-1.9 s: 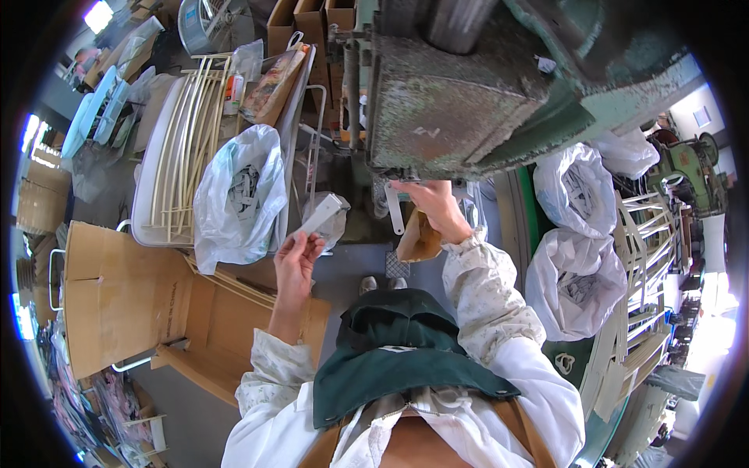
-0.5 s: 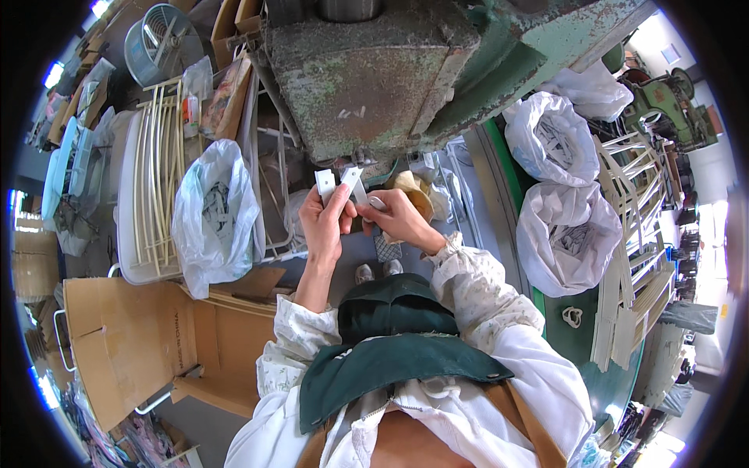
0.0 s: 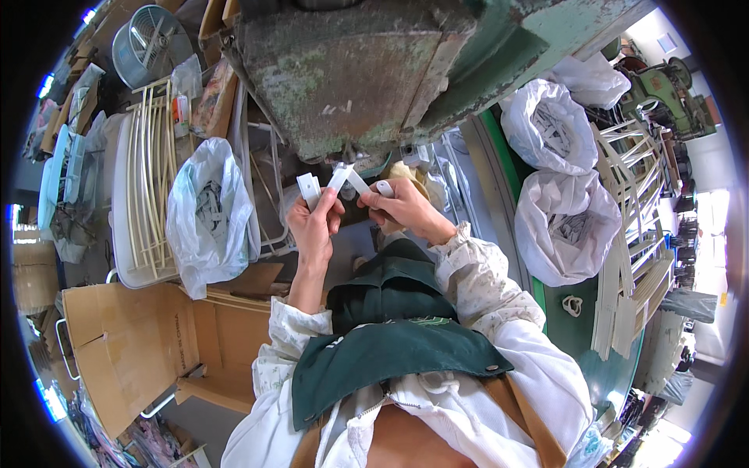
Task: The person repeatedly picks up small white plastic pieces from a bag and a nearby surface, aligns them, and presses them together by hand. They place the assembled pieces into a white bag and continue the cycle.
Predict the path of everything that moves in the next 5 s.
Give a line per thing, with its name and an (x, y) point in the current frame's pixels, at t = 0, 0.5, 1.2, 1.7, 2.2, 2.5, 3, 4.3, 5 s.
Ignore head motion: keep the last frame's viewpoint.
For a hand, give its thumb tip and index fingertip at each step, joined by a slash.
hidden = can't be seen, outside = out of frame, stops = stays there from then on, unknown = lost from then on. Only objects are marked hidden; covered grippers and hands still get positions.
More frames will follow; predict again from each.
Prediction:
white rounded plastic strip: (359, 185) (380, 173) hidden hidden hidden hidden hidden hidden hidden
white rounded plastic strip: (384, 188) (410, 182) (359, 181) (367, 174) (367, 174) (367, 174) (367, 174) (331, 187) (358, 193)
white square-ended plastic strip: (309, 191) (307, 185) (317, 201) (318, 198) (318, 192) (322, 193) (322, 193) (311, 191) (332, 175)
white square-ended plastic strip: hidden hidden hidden (331, 224) (331, 228) (332, 228) (334, 228) (320, 228) (323, 203)
left hand: (330, 189)/(333, 194) (320, 186)/(332, 193) (316, 197)/(334, 192) (326, 209)/(334, 202) (321, 204)/(332, 212) (324, 205)/(336, 212) (324, 205)/(337, 214) (310, 205)/(323, 216) (330, 178)/(328, 197)
right hand: (365, 197)/(364, 209) (392, 187)/(389, 198) (355, 174)/(350, 188) (358, 138)/(356, 141) (370, 138)/(361, 136) (384, 142)/(372, 138) (378, 161)/(375, 151) (346, 162)/(353, 166) (352, 182)/(354, 194)

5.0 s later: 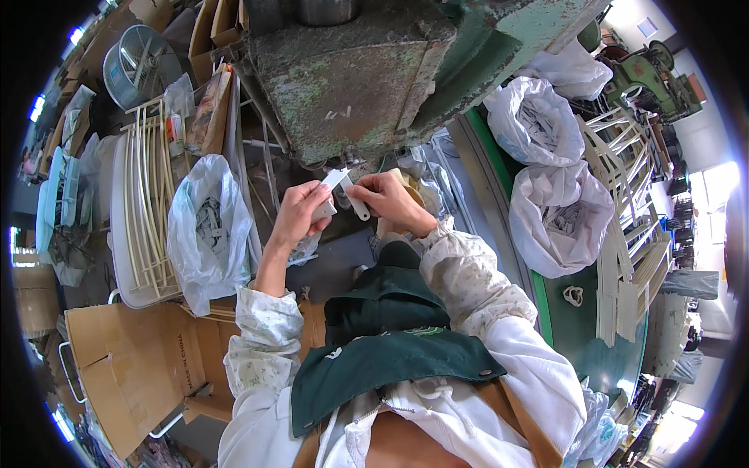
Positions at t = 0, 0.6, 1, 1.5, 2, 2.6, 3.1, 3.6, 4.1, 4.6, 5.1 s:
white rounded plastic strip: (356, 200) (355, 194) (393, 170) hidden hidden hidden hidden hidden hidden hidden hidden
white square-ended plastic strip: (330, 184) (330, 190) (356, 172) hidden hidden hidden hidden hidden hidden hidden hidden
white square-ended plastic strip: (323, 211) (317, 220) (313, 244) (324, 265) (373, 253) (405, 245) (420, 227) (347, 225) (325, 220) (336, 221) (331, 229)
white rounded plastic strip: hidden hidden hidden hidden hidden hidden hidden (367, 207) (350, 204) stops
bunch of white rounded plastic strips: hidden hidden hidden hidden hidden (574, 222) (452, 246) (392, 196) (371, 186) (384, 177) (396, 167)
left hand: (328, 186)/(327, 205) (322, 194)/(324, 218) (300, 209)/(333, 217) (320, 248)/(333, 244) (373, 234)/(384, 233) (411, 230)/(416, 228) (443, 224)/(447, 221) (365, 211)/(369, 216) (343, 198)/(346, 206) (342, 192)/(343, 205) (330, 218)/(338, 208)
right hand: (350, 189)/(352, 201) (359, 205)/(364, 220) (397, 188)/(395, 201) (571, 147)/(567, 149) (530, 212)/(551, 215) (568, 226)/(570, 232) (445, 242)/(435, 242) (374, 207)/(385, 209) (371, 183)/(366, 190) (348, 162)/(345, 149) (356, 158)/(356, 149)

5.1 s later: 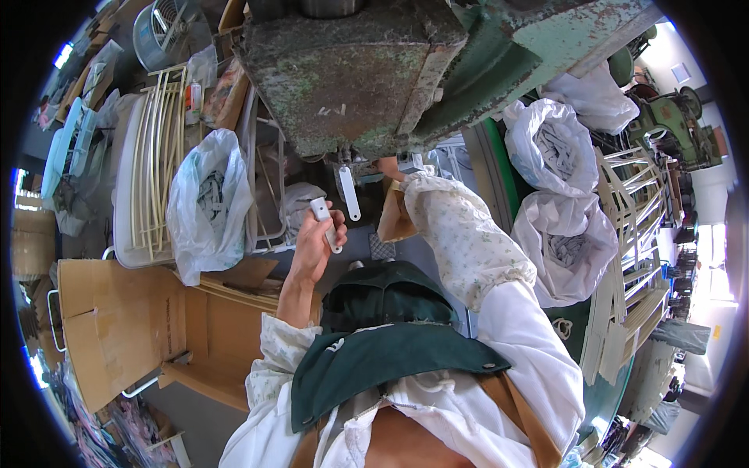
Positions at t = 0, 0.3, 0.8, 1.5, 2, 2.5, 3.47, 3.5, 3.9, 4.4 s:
white square-ended plastic strip: (325, 223) (317, 216) (313, 186) (338, 178) (328, 186) hidden hidden hidden hidden hidden
bunch of white rounded plastic strips: (399, 170) (408, 165) (373, 166) (380, 182) (383, 188) (416, 184) (464, 179) (464, 178) hidden hidden
left hand: (326, 212)/(335, 203) (320, 210)/(329, 206) (310, 188)/(324, 191) (339, 177)/(343, 193) (323, 191)/(330, 198) (297, 224)/(307, 216) (229, 214)/(229, 210) (231, 215)/(231, 211) (218, 201)/(215, 203) (195, 191)/(205, 198)
right hand: (363, 155)/(364, 145) (354, 178)/(360, 174) (346, 173)/(356, 168) (358, 191)/(364, 201) (361, 198)/(367, 207) (499, 148)/(491, 152) (446, 174)/(449, 171) (442, 174)/(446, 174) (406, 166)/(411, 171) (391, 158)/(394, 161)

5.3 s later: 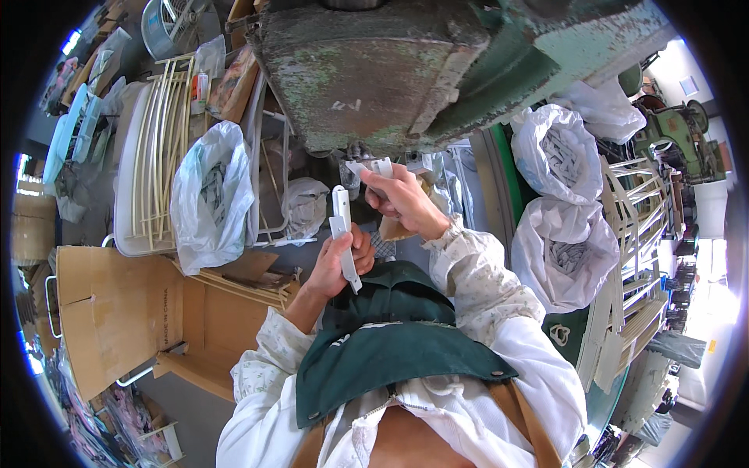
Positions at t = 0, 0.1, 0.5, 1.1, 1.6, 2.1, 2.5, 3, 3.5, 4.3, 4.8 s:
bunch of white rounded plastic strips: (379, 170) (378, 169) (408, 219) (411, 209) (413, 194) (414, 178) (415, 164) (418, 166) (381, 178) (511, 164) (396, 172)
bunch of white square-ended plastic strips: (344, 234) (350, 236) (384, 275) (370, 285) (333, 262) (322, 223) (308, 207) (304, 197) (314, 194) (299, 229) (320, 221)
white rounded plastic strip: (363, 175) (364, 179) (369, 184) (369, 184) (369, 184) (369, 184) (369, 184) (369, 184) (365, 182) (498, 145) hidden
white square-ended plastic strip: hidden hidden hidden (385, 279) (345, 243) (338, 200) (331, 193) (328, 189) (343, 182) (476, 130) hidden
left hand: (347, 233)/(354, 247) (354, 235)/(360, 250) (391, 274)/(398, 286) (378, 282)/(392, 279) (340, 250)/(351, 241) (337, 209)/(345, 210) (327, 201)/(331, 204) (325, 194)/(333, 198) (337, 191)/(340, 202) (310, 214)/(325, 219) (328, 207)/(344, 200)
right hand: (364, 170)/(376, 191) (364, 173)/(376, 197) (390, 232)/(383, 236) (397, 221)/(398, 216) (367, 150)/(371, 146) (374, 142)/(375, 133) (359, 168)/(362, 156) (359, 171)/(365, 164) (364, 192)/(369, 202) (495, 164)/(485, 162) (378, 186)/(387, 188)

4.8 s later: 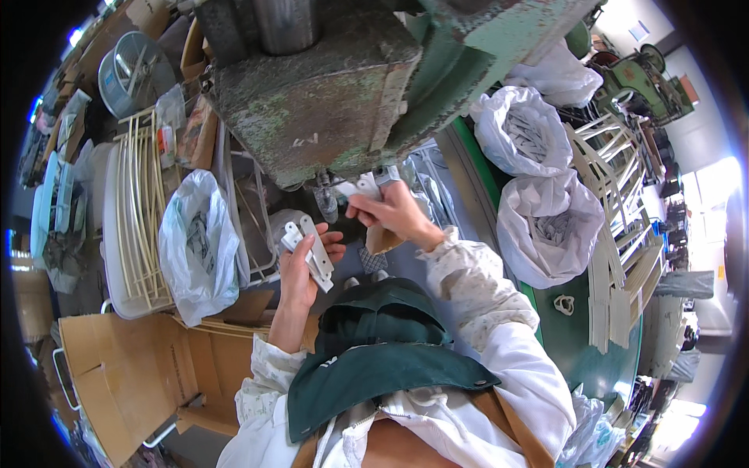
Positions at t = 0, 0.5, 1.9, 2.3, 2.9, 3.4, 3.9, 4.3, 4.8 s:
bunch of white rounded plastic strips: (367, 187) (373, 220) hidden (386, 174) (354, 194) (352, 194) (363, 198) (375, 191) (447, 150)
bunch of white square-ended plastic strips: (305, 250) (299, 249) (291, 256) (283, 252) (290, 225) (289, 223) (283, 229) (287, 224) (332, 305)
white rounded plastic strip: (350, 192) (339, 206) (342, 200) (342, 200) (339, 202) (343, 205) (341, 201) (347, 194) hidden
white square-ended plastic strip: hidden (309, 233) (309, 231) (301, 225) (316, 204) (319, 203) (316, 203) (318, 202) hidden
left hand: (310, 235)/(324, 225) (300, 226)/(318, 216) (307, 234)/(311, 220) (302, 234)/(304, 223) (314, 208)/(319, 201) (317, 209)/(321, 208) (312, 215)/(314, 217) (315, 215)/(317, 215) (338, 305)/(345, 290)
right hand: (353, 204)/(362, 205) (361, 193)/(356, 205) (338, 175)/(341, 164) (346, 180)/(348, 172) (337, 210)/(345, 212) (338, 207)/(348, 217) (349, 212)/(354, 220) (356, 209)/(361, 217) (444, 167)/(437, 164)

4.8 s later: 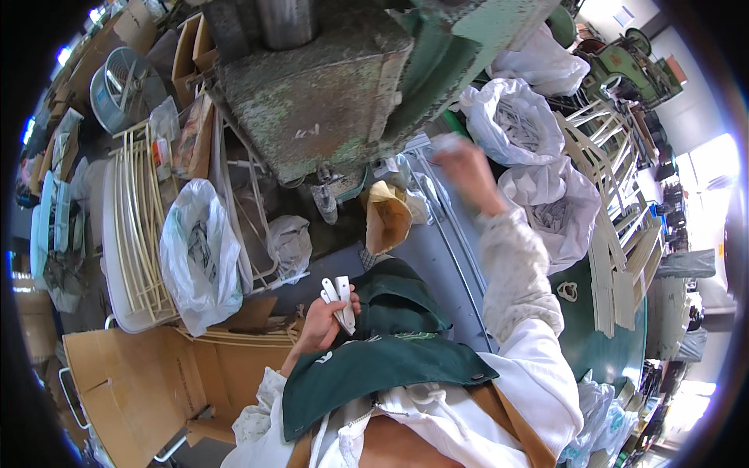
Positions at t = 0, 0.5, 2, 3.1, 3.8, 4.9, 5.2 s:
bunch of white rounded plastic strips: (446, 144) (355, 199) (358, 191) (458, 151) (352, 184) hidden hidden
bunch of white square-ended plastic strips: (338, 304) (329, 288) (297, 209) (298, 259) (312, 237) (293, 251) (294, 260)
white rounded plastic strip: hidden (341, 206) (343, 201) (434, 137) hidden hidden hidden
white square-ended plastic strip: (345, 300) (336, 276) (318, 201) (413, 130) hidden hidden hidden
left hand: (344, 303)/(351, 288) (332, 274)/(340, 262) (318, 204)/(325, 203) (299, 244)/(315, 237) (304, 218)/(315, 212) (299, 213)/(304, 219) (297, 215)/(301, 216)
right hand: (444, 161)/(437, 158) (345, 193)/(339, 206) (343, 205)/(347, 208) (441, 153)/(436, 163) (332, 188)/(339, 208) (347, 169)/(348, 166) (346, 171)/(348, 167)

